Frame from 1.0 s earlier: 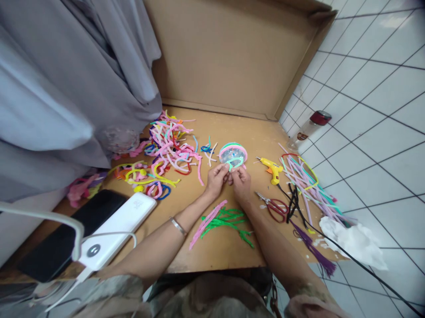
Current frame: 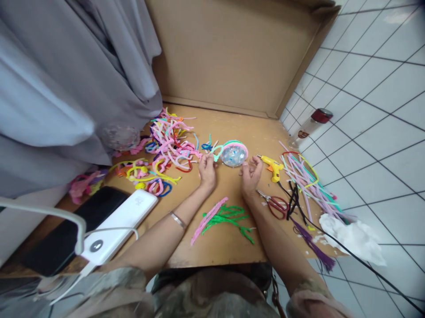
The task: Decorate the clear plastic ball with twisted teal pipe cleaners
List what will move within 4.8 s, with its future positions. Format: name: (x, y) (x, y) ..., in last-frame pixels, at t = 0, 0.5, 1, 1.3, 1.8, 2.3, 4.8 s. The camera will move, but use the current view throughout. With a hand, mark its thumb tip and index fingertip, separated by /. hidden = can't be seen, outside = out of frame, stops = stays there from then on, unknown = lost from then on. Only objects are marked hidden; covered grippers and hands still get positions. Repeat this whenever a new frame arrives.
small mint pipe cleaner loop: (216, 153) (216, 154) (217, 149) (223, 156) (235, 161) (236, 161) (244, 158)
tangled bunch of multicolored pipe cleaners: (171, 141) (171, 141) (171, 141) (171, 141) (171, 141) (171, 141) (167, 125)
pink pipe cleaner strands: (208, 219) (205, 223) (213, 191) (214, 195) stops
bunch of short green pipe cleaners: (230, 214) (220, 215) (219, 194) (232, 197) stops
left hand: (211, 154)/(213, 159) (211, 154)/(211, 161) (214, 150)/(214, 158) (218, 156)/(217, 162) (229, 161)/(227, 166) (232, 163)/(229, 169) (153, 97)/(146, 84)
right hand: (245, 163)/(251, 157) (214, 215)/(210, 202) (223, 186)/(215, 184) (224, 167)/(222, 171) (229, 167)/(230, 177) (230, 168)/(228, 172) (242, 162)/(241, 161)

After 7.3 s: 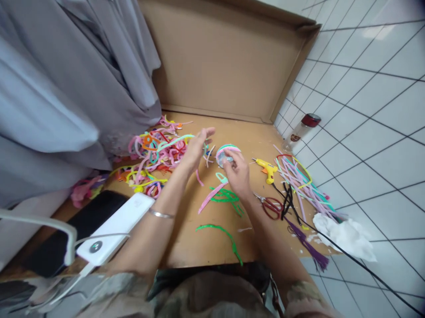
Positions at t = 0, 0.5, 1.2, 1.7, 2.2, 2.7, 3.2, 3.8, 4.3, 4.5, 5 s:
long mint pipe cleaner: (178, 140) (236, 149) (217, 158) (204, 167) (203, 164) (217, 164) (230, 163) (241, 180) (241, 189) (241, 188) (237, 183)
right hand: (224, 160)/(221, 153) (258, 151)/(254, 155) (236, 149)/(233, 153) (229, 158)/(229, 163) (256, 149)/(254, 159) (224, 163)/(219, 158) (270, 143)/(257, 164) (248, 149)/(252, 154) (242, 168)/(247, 166) (241, 167)/(243, 167) (240, 162)/(240, 162)

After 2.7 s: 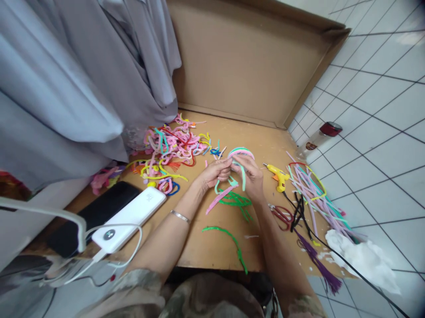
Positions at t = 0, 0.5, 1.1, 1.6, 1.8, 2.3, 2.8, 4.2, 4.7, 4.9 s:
long mint pipe cleaner: (229, 166) (242, 167) (252, 184) (249, 194) (249, 193) (245, 187) (244, 184) (245, 183) stops
left hand: (234, 160)/(230, 168) (226, 158)/(221, 167) (217, 150)/(215, 160) (234, 173)/(228, 147) (238, 171)/(231, 142) (241, 168)/(240, 146) (239, 165)/(237, 144) (238, 161)/(233, 141) (231, 151)/(233, 143) (226, 150)/(229, 146)
right hand: (236, 166)/(231, 161) (287, 150)/(270, 170) (262, 153)/(265, 160) (252, 172)/(258, 170) (251, 171)/(253, 171) (250, 165)/(250, 166) (249, 162)/(249, 163) (250, 156)/(249, 153) unknown

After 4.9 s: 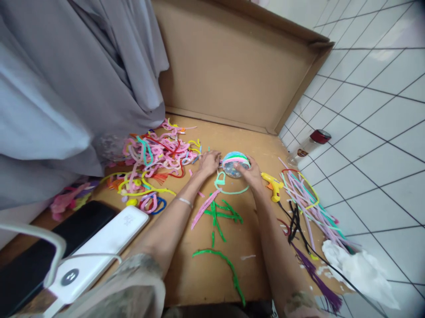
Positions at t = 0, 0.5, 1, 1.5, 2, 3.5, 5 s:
small mint pipe cleaner loop: (220, 178) (220, 178) (220, 178) (220, 178) (220, 178) (220, 178) (235, 170)
long mint pipe cleaner: (240, 192) (241, 192) (241, 192) (242, 191) (242, 201) (238, 211) (232, 206)
left hand: (218, 158)/(222, 154) (221, 164)/(223, 165) (222, 167)/(223, 166) (215, 159)/(221, 158) (214, 171)/(219, 171) (211, 167)/(217, 166) (228, 169)/(226, 170)
right hand: (235, 165)/(242, 155) (236, 165)/(244, 157) (234, 165)/(243, 156) (238, 160)/(248, 154) (240, 167)/(235, 168) (244, 161)/(230, 172) (232, 171)/(232, 175)

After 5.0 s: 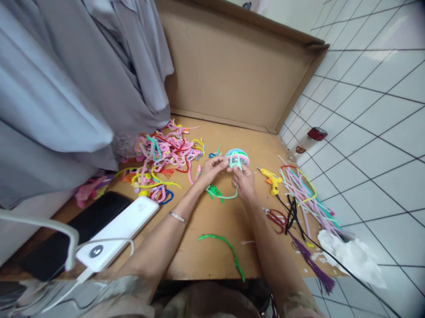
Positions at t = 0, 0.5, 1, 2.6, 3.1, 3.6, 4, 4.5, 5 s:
small mint pipe cleaner loop: (235, 162) (221, 158) (229, 166) (234, 167) (233, 164) (224, 160) (230, 165) stops
long mint pipe cleaner: (232, 196) (226, 198) (225, 198) (225, 198) (226, 199) (224, 200) stops
left hand: (229, 162)/(227, 165) (222, 162)/(220, 165) (228, 169)/(227, 167) (229, 168)/(227, 168) (230, 168)/(227, 174) (226, 165)/(223, 167) (229, 169)/(227, 172) stops
right hand: (233, 165)/(233, 169) (232, 173)/(224, 175) (231, 173)/(230, 179) stops

